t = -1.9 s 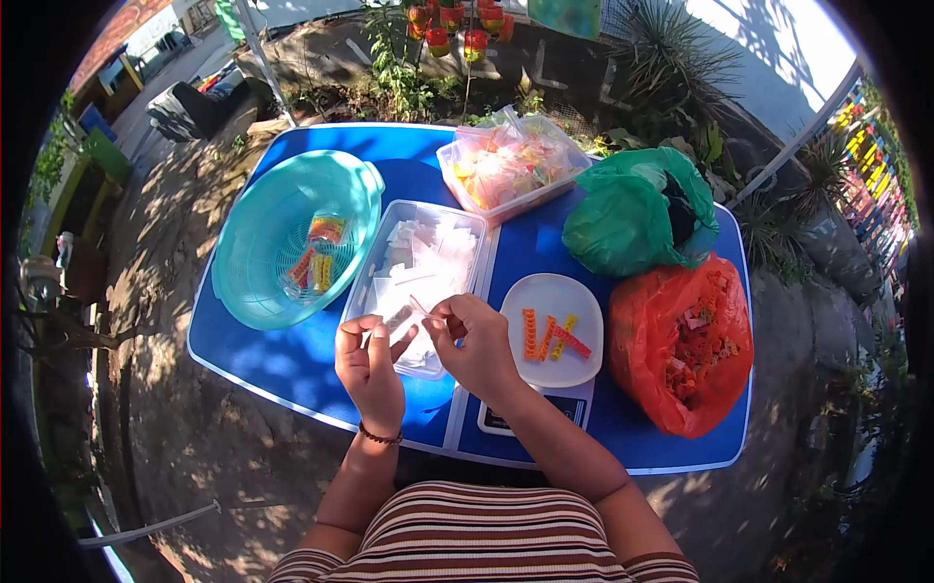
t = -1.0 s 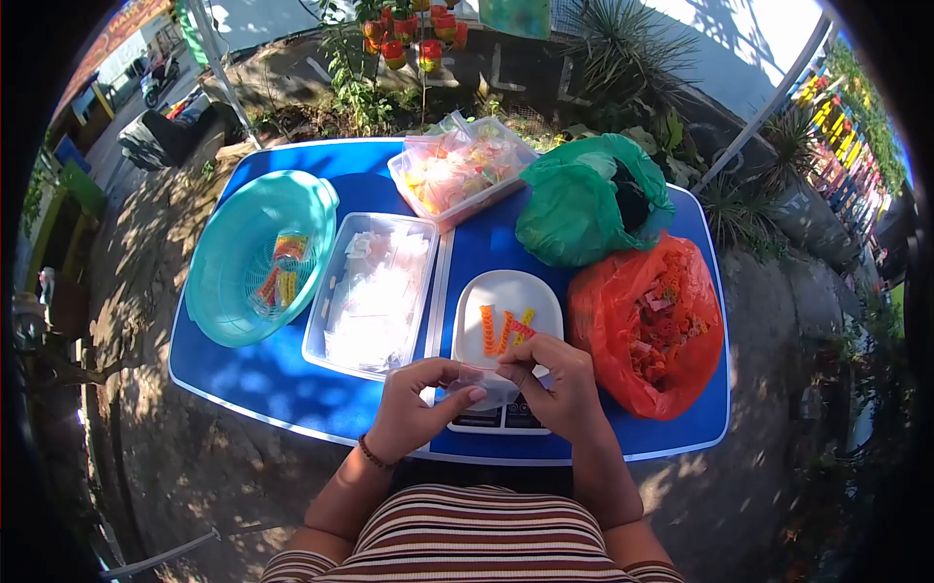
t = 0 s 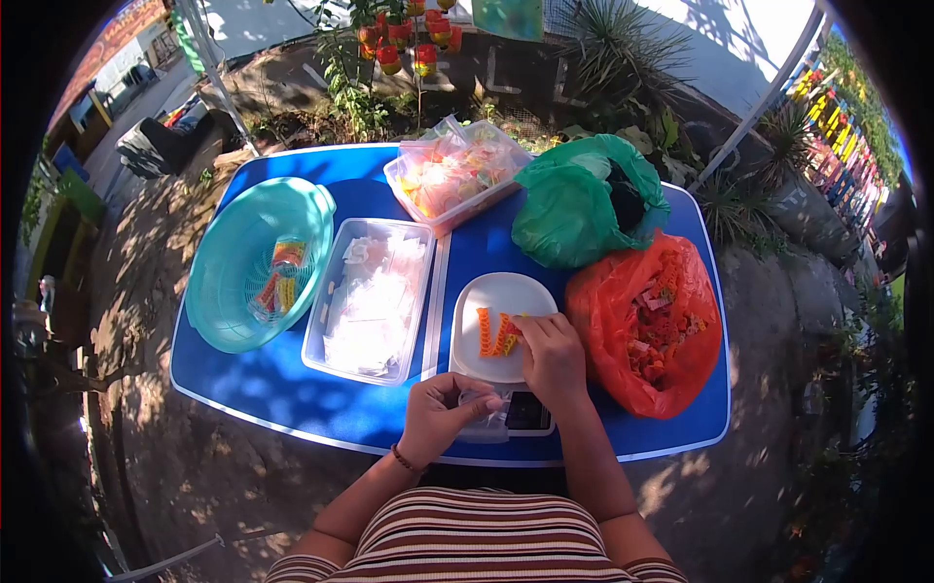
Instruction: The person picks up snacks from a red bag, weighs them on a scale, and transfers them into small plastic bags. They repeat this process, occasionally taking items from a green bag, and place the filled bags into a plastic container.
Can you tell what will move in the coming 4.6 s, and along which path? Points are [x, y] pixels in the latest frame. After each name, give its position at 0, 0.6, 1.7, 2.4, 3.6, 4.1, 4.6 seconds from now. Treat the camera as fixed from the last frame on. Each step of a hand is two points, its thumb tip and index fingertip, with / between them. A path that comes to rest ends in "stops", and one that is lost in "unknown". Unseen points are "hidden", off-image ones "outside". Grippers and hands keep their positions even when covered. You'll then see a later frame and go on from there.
small clear zip bag: [486, 417] [492, 422] [489, 418] [474, 406] [481, 400] [484, 393] [476, 402]
red ridged stick: [515, 329] [524, 367] [489, 413] [471, 417] [481, 413] [495, 397] [486, 402]
yellow ridged stick: [511, 341] [511, 341] [511, 341] [520, 328] [505, 353] [480, 400] [472, 409]
left hand: [493, 404]/[490, 390] [507, 409]/[493, 392] [491, 396]/[503, 397] [481, 386]/[484, 375] [491, 387]/[486, 365] [481, 381]/[486, 364] [477, 386]/[476, 366]
right hand: [527, 339]/[518, 317] [525, 371]/[541, 346] [508, 391]/[507, 384] [516, 331]/[519, 311] [508, 358]/[518, 329] [497, 331]/[501, 311] [511, 322]/[519, 302]

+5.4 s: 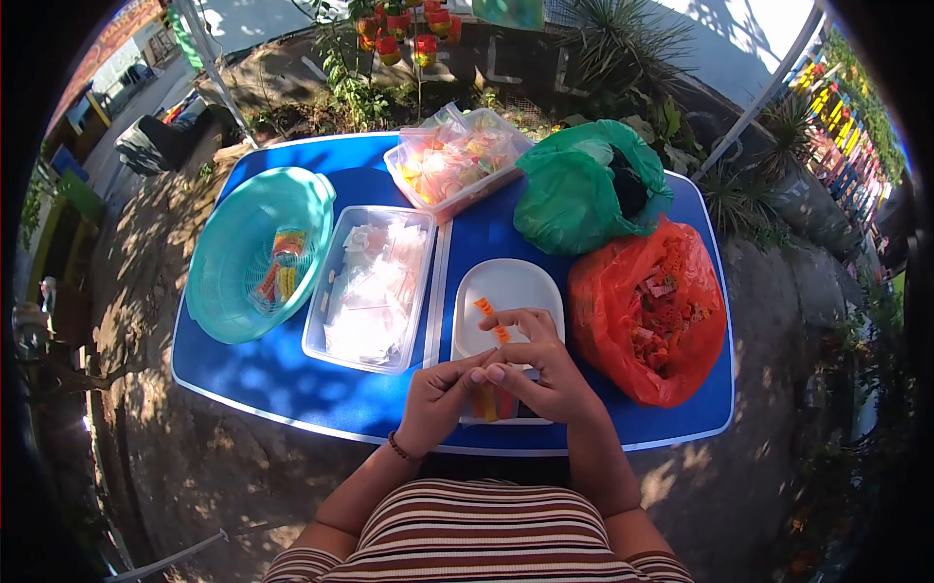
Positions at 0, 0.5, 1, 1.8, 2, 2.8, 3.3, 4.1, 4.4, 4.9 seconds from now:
small clear zip bag: [492, 396] [484, 389] [485, 396] [489, 398] [487, 398] [504, 375] [502, 375] [513, 385] [515, 375] [410, 356]
orange ridged stick: [492, 319] [491, 319] [511, 347] [503, 371] [491, 390] hidden hidden hidden hidden hidden
left hand: [479, 372]/[494, 358] [462, 355]/[484, 351] [495, 383]/[495, 360] [480, 365]/[501, 367] [476, 360]/[498, 353] [479, 358]/[485, 356] [496, 365]/[497, 362] [506, 375]/[505, 367] [504, 367]/[504, 363] [403, 371]/[394, 346]
right hand: [490, 366]/[486, 361] [498, 326]/[494, 306] [516, 347]/[522, 321] [505, 368]/[515, 358] [493, 375]/[498, 365] [528, 364]/[534, 360] [522, 371]/[529, 368] [531, 372]/[537, 370] [534, 370]/[544, 363] [424, 360]/[420, 349]

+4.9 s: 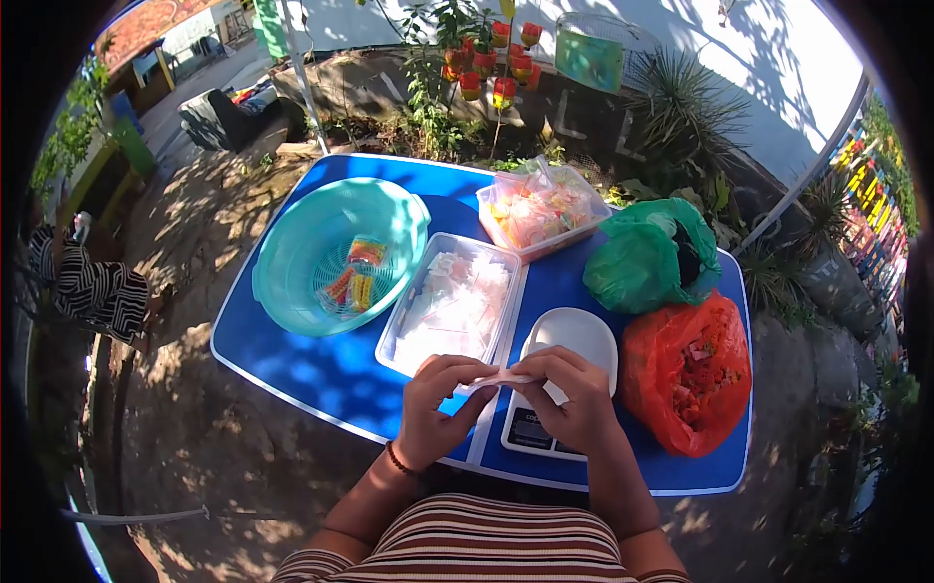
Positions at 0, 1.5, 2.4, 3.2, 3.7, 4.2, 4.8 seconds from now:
small clear zip bag: [501, 379] [367, 288] stops
white ridged stick: hidden hidden hidden hidden [719, 381] [658, 385] [568, 356]
white ridged stick: hidden hidden hidden hidden [733, 381] [677, 381] [582, 357]
left hand: [493, 391]/[492, 367] [593, 400]/[613, 373] [671, 427]/[672, 396] [666, 427]/[669, 396] [676, 408]/[685, 383] [648, 395]/[649, 370] [562, 363]/[556, 344]
right hand: [518, 383]/[518, 373] [614, 392]/[622, 374] [690, 374]/[690, 352] [697, 368]/[696, 355] [723, 381]/[731, 369] [665, 381]/[672, 360] [585, 352]/[591, 335]

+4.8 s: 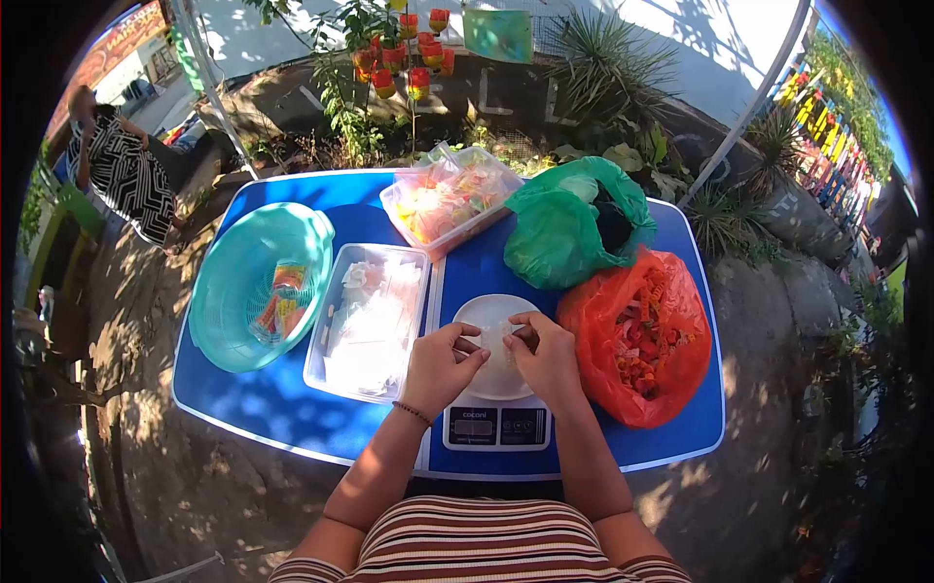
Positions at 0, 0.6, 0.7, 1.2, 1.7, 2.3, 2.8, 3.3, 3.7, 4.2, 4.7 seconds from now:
white ridged stick: [501, 347] [510, 354] [512, 353] [522, 349] stops
orange ridged stick: hidden hidden hidden hidden hidden hidden [665, 337] [581, 340] [504, 346] stops
left hand: [484, 355]/[476, 336] [499, 351]/[491, 334] [512, 360]/[508, 340] [598, 404]/[619, 369] [586, 409]/[603, 368] [584, 408]/[599, 371] [588, 410]/[595, 376] [553, 375]/[557, 351] [472, 358]/[474, 338] [492, 360]/[494, 342] [593, 407]/[620, 382]
right hand: [508, 339]/[512, 320] [518, 348]/[519, 327] [525, 353]/[527, 335] [650, 322]/[651, 309] [644, 342]/[640, 338] [637, 321]/[643, 310] [658, 337]/[661, 328] [593, 351]/[596, 345] [510, 347]/[512, 340] [552, 345]/[555, 339] [631, 330]/[633, 315]

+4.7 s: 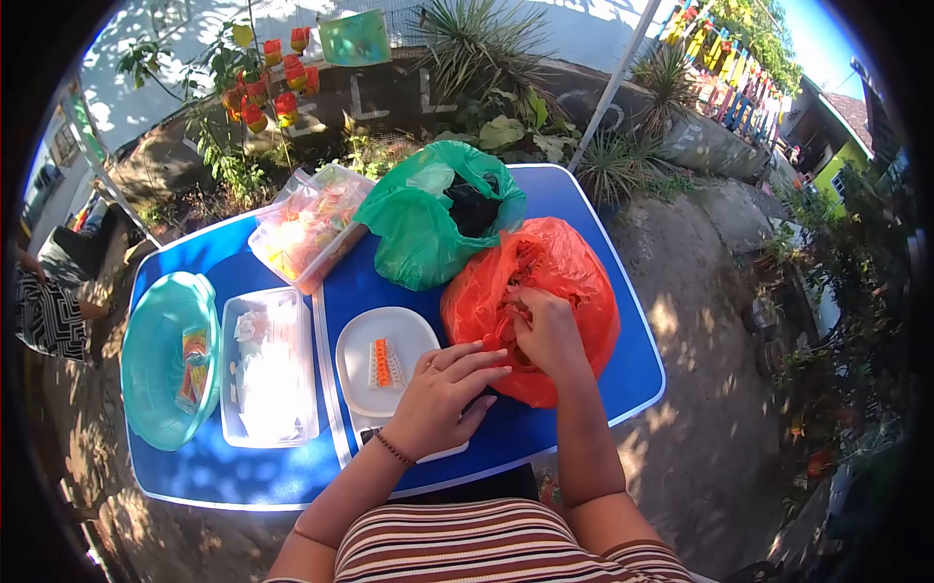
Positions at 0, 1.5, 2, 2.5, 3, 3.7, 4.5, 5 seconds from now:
left hand: [488, 403]/[507, 371] [487, 413]/[488, 369] [485, 409]/[483, 365] [471, 386]/[468, 364] [457, 360]/[461, 360] [456, 368]/[461, 361] [473, 394]/[471, 368] [455, 391]/[445, 354]
right hand: [515, 310]/[513, 294] [538, 311]/[539, 303] [539, 329]/[533, 316] [523, 343]/[524, 327] [518, 346]/[520, 342] [501, 315]/[514, 305] [509, 310]/[514, 298] [517, 330]/[519, 320]

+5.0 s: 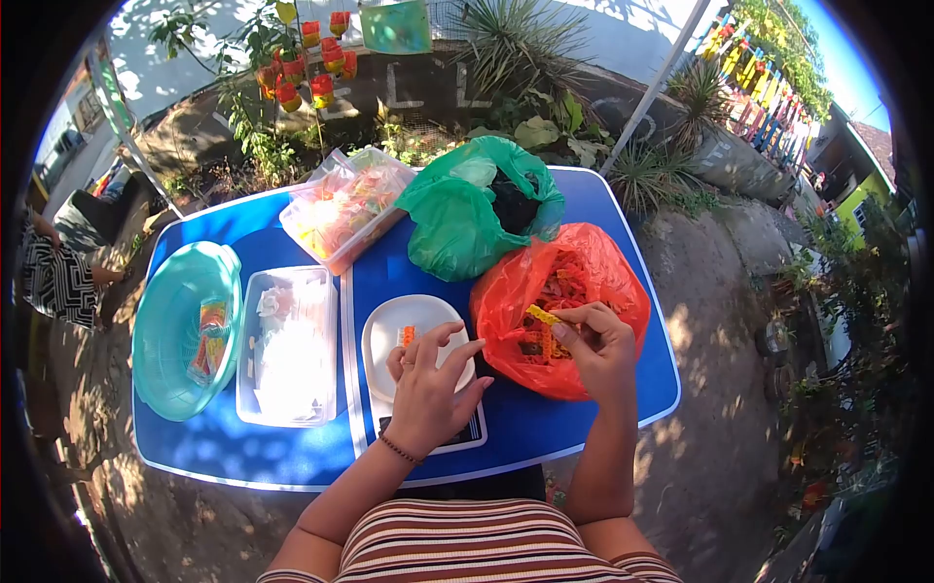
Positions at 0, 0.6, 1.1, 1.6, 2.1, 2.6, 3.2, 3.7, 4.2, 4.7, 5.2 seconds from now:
yellow ridged stick: [546, 318] [413, 337] [417, 338] [417, 338] [417, 338] [417, 338] [417, 338] [417, 338] [417, 338] [417, 338] [415, 358]
small clear zip bag: hidden hidden hidden hidden hidden hidden [300, 349] [277, 365] [346, 375] [397, 413] [390, 415]
left hand: [484, 384]/[479, 346] [375, 402]/[363, 375] [389, 406]/[382, 383] [388, 403]/[382, 385] [299, 381]/[300, 352] [304, 373]/[297, 352] [296, 354]/[296, 348] [246, 360]/[252, 349] [349, 373]/[342, 351] [402, 398]/[408, 395] [400, 399]/[404, 394]
right hand: [552, 328]/[554, 318] [420, 354]/[424, 342] [451, 382]/[450, 372] [446, 387]/[444, 376] [359, 395]/[354, 387] [338, 402]/[335, 393] [378, 393]/[366, 373] [348, 407]/[308, 379] [379, 373]/[374, 365] [444, 345]/[437, 328] [430, 360]/[429, 347]

